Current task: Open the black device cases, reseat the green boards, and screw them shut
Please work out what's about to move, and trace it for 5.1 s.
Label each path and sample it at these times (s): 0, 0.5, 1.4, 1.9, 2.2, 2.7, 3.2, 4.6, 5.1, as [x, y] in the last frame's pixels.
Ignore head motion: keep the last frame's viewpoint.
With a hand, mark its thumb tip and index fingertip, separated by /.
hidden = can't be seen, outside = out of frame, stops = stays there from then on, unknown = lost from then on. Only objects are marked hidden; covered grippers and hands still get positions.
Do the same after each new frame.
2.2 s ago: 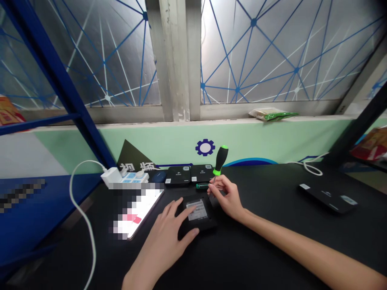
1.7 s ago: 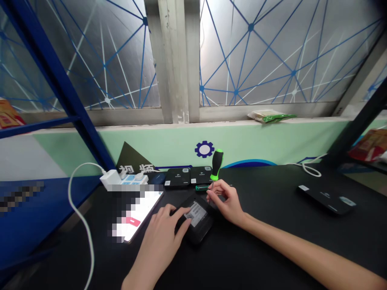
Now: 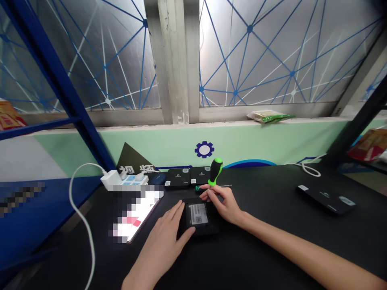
left hand: [192, 227]/[186, 204] [192, 227]/[185, 204] [192, 227]/[185, 204] [193, 227]/[185, 203] [192, 228]/[186, 204] [192, 228]/[192, 207] [193, 228]/[191, 207] [187, 217]/[189, 212] [190, 221]/[190, 231]
right hand: [209, 192]/[203, 197] [209, 189]/[202, 192] [205, 191]/[206, 195] [207, 190]/[205, 195] [206, 192]/[205, 196] [206, 191]/[205, 193] [206, 191]/[206, 192] [210, 189]/[209, 189] [210, 190]/[210, 190]

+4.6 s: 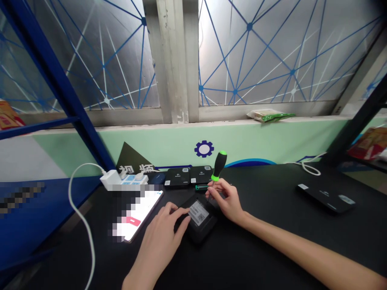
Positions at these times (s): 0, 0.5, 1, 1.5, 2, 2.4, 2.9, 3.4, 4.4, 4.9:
lime green and black screwdriver: [215, 178] [214, 179] [214, 180] [212, 183] [211, 182] [211, 183] [211, 183] [213, 183] [210, 183] [209, 183]
left hand: [187, 216]/[189, 212] [190, 221]/[190, 231] [194, 229]/[185, 204] stops
right hand: [210, 189]/[209, 189] [210, 189]/[210, 189] [210, 190]/[209, 190] [209, 192]/[208, 193] [209, 191]/[205, 193] [210, 191]/[206, 194] [208, 192]/[210, 195] [209, 192]/[207, 193] [211, 192]/[208, 197] [208, 193]/[210, 194]

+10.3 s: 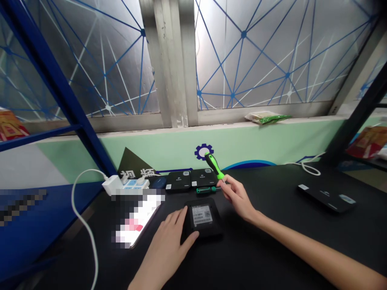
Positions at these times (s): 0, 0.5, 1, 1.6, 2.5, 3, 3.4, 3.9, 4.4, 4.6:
black device case: [203, 218] [202, 219] [203, 218] [203, 217] [203, 217] [205, 216] [205, 214] [207, 211] [209, 213] [208, 216]
lime green and black screwdriver: [221, 176] [218, 178] [226, 187] [228, 199] [234, 217] stops
left hand: [196, 230]/[188, 207] [196, 231]/[187, 207] [196, 231]/[188, 207] [196, 230]/[188, 207] [189, 220]/[189, 205] [185, 213]/[188, 209] [183, 213]/[187, 206] [183, 213]/[187, 206] [181, 212]/[186, 208] [178, 208]/[183, 206]
right hand: [221, 182]/[219, 188] [220, 181]/[217, 179] [221, 179]/[224, 193] [222, 194]/[217, 181] [220, 195]/[220, 190] [211, 228]/[206, 201] [212, 234]/[203, 191] [210, 218]/[207, 193] [215, 219]/[204, 210] [217, 237]/[203, 222]

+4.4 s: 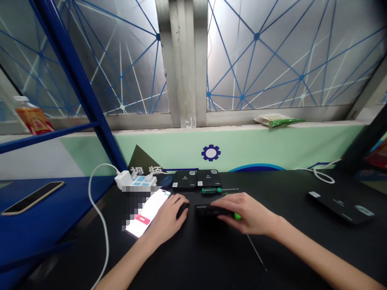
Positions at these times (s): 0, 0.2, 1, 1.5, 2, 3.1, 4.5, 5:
black device case: [215, 211] [213, 214] [207, 217] [208, 219] [203, 217] [219, 194] [231, 175] [232, 175]
left hand: [187, 208]/[191, 205] [185, 204]/[189, 203] [189, 205]/[193, 204] [189, 206]/[189, 213] [186, 203]/[181, 215] [186, 206]/[184, 217] [198, 197]/[198, 204] [195, 188]/[195, 176]
right hand: [221, 218]/[210, 208] [222, 235]/[208, 220] [217, 235]/[202, 224] [219, 246]/[201, 218] [227, 227]/[205, 223] [223, 214]/[213, 184] [228, 184]/[222, 167] [229, 206]/[222, 197]

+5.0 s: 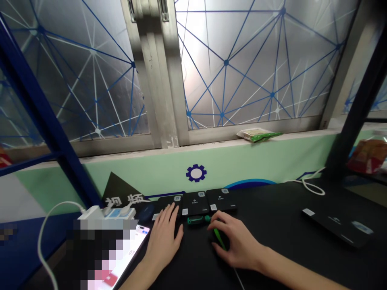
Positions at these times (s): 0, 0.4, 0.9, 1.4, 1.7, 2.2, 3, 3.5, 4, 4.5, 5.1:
black device case: [167, 207] [165, 218] [163, 236] [174, 248] [181, 257] [187, 257] [189, 253] [192, 252] [196, 254] [196, 271] [190, 272]
left hand: [180, 222]/[180, 206] [178, 238]/[179, 216] [173, 268]/[180, 238] unknown
right hand: [219, 246]/[210, 234] [220, 238]/[211, 233] [219, 236]/[207, 229] [219, 235]/[206, 228] [219, 236]/[207, 231] [219, 236]/[208, 231] [206, 252]/[201, 217] [208, 252]/[202, 222] [214, 262]/[204, 246] outside/[194, 282] [214, 273]/[203, 265]

